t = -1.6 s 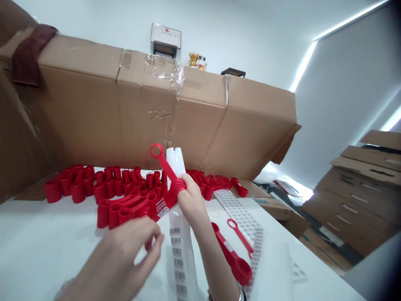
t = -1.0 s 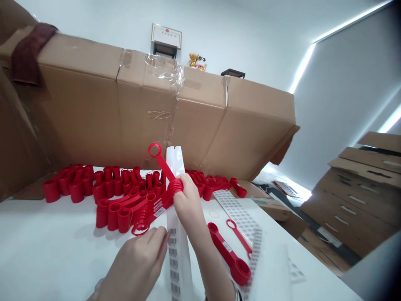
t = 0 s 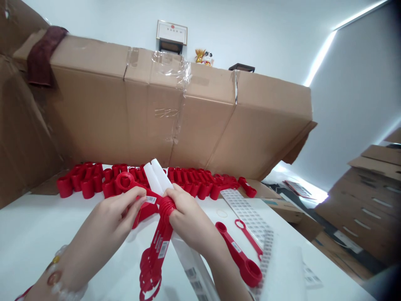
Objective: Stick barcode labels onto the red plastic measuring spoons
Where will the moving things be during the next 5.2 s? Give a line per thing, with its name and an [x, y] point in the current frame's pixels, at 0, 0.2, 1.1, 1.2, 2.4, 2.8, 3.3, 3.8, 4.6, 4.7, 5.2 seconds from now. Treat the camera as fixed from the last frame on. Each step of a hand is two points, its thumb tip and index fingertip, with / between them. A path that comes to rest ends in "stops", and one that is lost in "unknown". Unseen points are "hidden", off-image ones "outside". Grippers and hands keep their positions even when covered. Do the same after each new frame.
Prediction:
stack of red plastic measuring spoons: [160, 241] [160, 243] [157, 246] [156, 245] [168, 239] [162, 236] [161, 203] [166, 200] [172, 192] stops
white barcode label strip: [182, 245] [181, 245] [178, 249] [177, 248] [191, 243] [186, 240] [177, 227] [181, 226] [181, 217] [181, 216] [185, 211]
left hand: [145, 200]/[145, 202] [144, 199]/[145, 199] [145, 199]/[137, 209] [143, 196]/[128, 207] [139, 191]/[141, 179] [128, 187]/[132, 184] [141, 190]/[144, 176] [143, 197]/[150, 194] [169, 229]/[172, 226] [169, 228]/[172, 229] [172, 243]/[177, 254]
right hand: [172, 206]/[169, 211] [171, 206]/[169, 212] [170, 212]/[168, 215] [169, 210]/[166, 214] [171, 202]/[172, 211] [168, 202]/[169, 206] [178, 188]/[176, 187] [183, 187]/[181, 185] [190, 178]/[188, 179] [190, 177]/[188, 180] [190, 184]/[189, 184]

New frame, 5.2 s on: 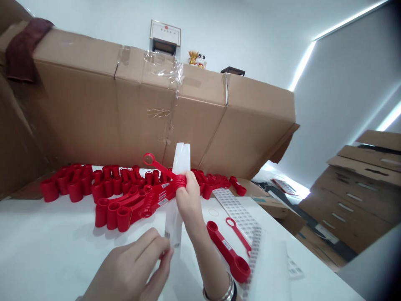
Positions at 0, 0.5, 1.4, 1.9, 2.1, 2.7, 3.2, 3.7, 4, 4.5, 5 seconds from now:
stack of red plastic measuring spoons: [164, 194] [146, 227] [144, 232] [144, 233] [145, 234] [146, 239] [150, 211] [144, 204] [124, 198] [124, 203] [146, 237]
white barcode label strip: [175, 211] [166, 235] [166, 239] [165, 238] [166, 239] [169, 242] [164, 233] [164, 236] [178, 223] [160, 253] [173, 271]
left hand: [161, 244]/[166, 255] [135, 197]/[132, 206] [134, 197]/[129, 205] [127, 190]/[104, 197] [120, 184]/[104, 177] [124, 186]/[123, 201] [147, 221]/[148, 195] [139, 210]/[145, 211] [142, 194]/[133, 209] [140, 194]/[138, 209] [159, 244]/[149, 245]
right hand: [181, 184]/[180, 184] [161, 196]/[161, 200] [161, 203]/[160, 204] [159, 202]/[157, 204] [156, 203]/[155, 205] [153, 204]/[156, 207] [160, 196]/[159, 201] [157, 197]/[157, 200] [169, 185]/[168, 186] [162, 245]/[162, 225] [183, 226]/[179, 217]

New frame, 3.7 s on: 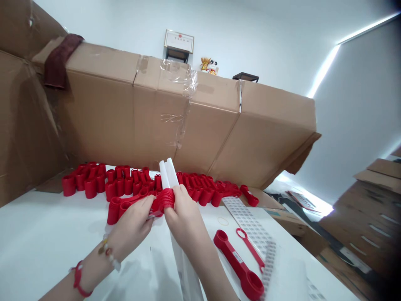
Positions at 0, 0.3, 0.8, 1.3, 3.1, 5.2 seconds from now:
stack of red plastic measuring spoons: [157, 207] [138, 199] [140, 204] [158, 239] outside [213, 286]
white barcode label strip: [178, 240] [192, 229] [169, 258] [170, 272] stops
left hand: [151, 212]/[157, 213] [155, 197]/[146, 210] [155, 197]/[152, 211] [171, 248]/[161, 248] outside/[189, 288] [168, 291]/[170, 273]
right hand: [170, 200]/[170, 203] [182, 189]/[181, 190] [171, 250]/[171, 230] [196, 232]/[190, 223] outside [245, 234]/[243, 233]

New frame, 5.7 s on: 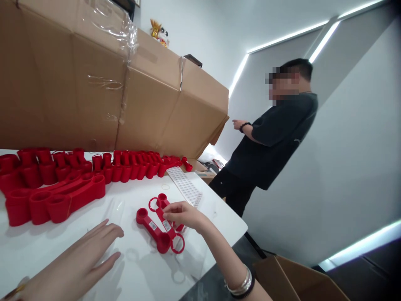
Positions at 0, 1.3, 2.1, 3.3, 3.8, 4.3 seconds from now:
single red ring-ended measuring spoon: [166, 225] [154, 216] [155, 220] hidden hidden hidden
left hand: [118, 251]/[124, 238] [152, 202]/[147, 204] [149, 207]/[151, 209] unknown
right hand: [163, 215]/[161, 216] [164, 240]/[165, 229] [168, 241]/[166, 228] [187, 163]/[190, 162] [184, 163]/[187, 163] [185, 160]/[186, 162]

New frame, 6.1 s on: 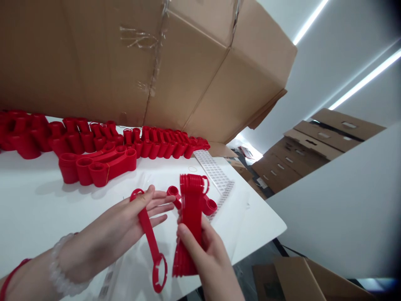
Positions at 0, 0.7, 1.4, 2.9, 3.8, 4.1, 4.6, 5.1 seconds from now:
stack of red plastic measuring spoons: [190, 224] [186, 238] [151, 228] [149, 227] [143, 197] [142, 167] [122, 155] [122, 154]
left hand: [158, 186]/[172, 193] [150, 176]/[166, 196] [170, 203]/[167, 197] [171, 209]/[168, 199] [133, 189]/[134, 169] [127, 151]/[126, 141] [99, 148]/[109, 143] [89, 156]/[108, 140]
right hand: [177, 220]/[176, 213] [179, 237]/[171, 233] [148, 238]/[147, 232] [133, 251]/[136, 240] [174, 212]/[161, 204] [183, 180]/[166, 174] [164, 162]/[149, 168] [163, 162]/[148, 167]

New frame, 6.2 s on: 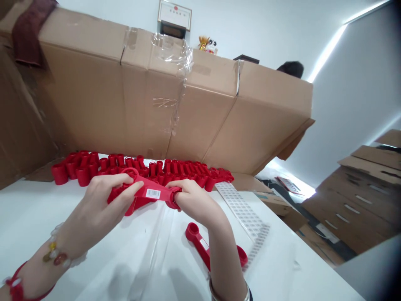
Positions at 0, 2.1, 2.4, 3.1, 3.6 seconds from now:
white barcode label strip: [154, 255] [151, 264] [141, 208] [178, 167] [191, 160]
stack of red plastic measuring spoons: [149, 191] [181, 173] [170, 170] [160, 174] [169, 174]
left hand: [128, 197]/[146, 185] [134, 277]/[127, 290] [132, 211]/[131, 215] [156, 187]/[159, 185] [180, 241]/[177, 251]
right hand: [180, 201]/[176, 204] [207, 190]/[194, 185] [187, 188]/[178, 185] [180, 189]/[171, 189] [185, 185]/[178, 184]

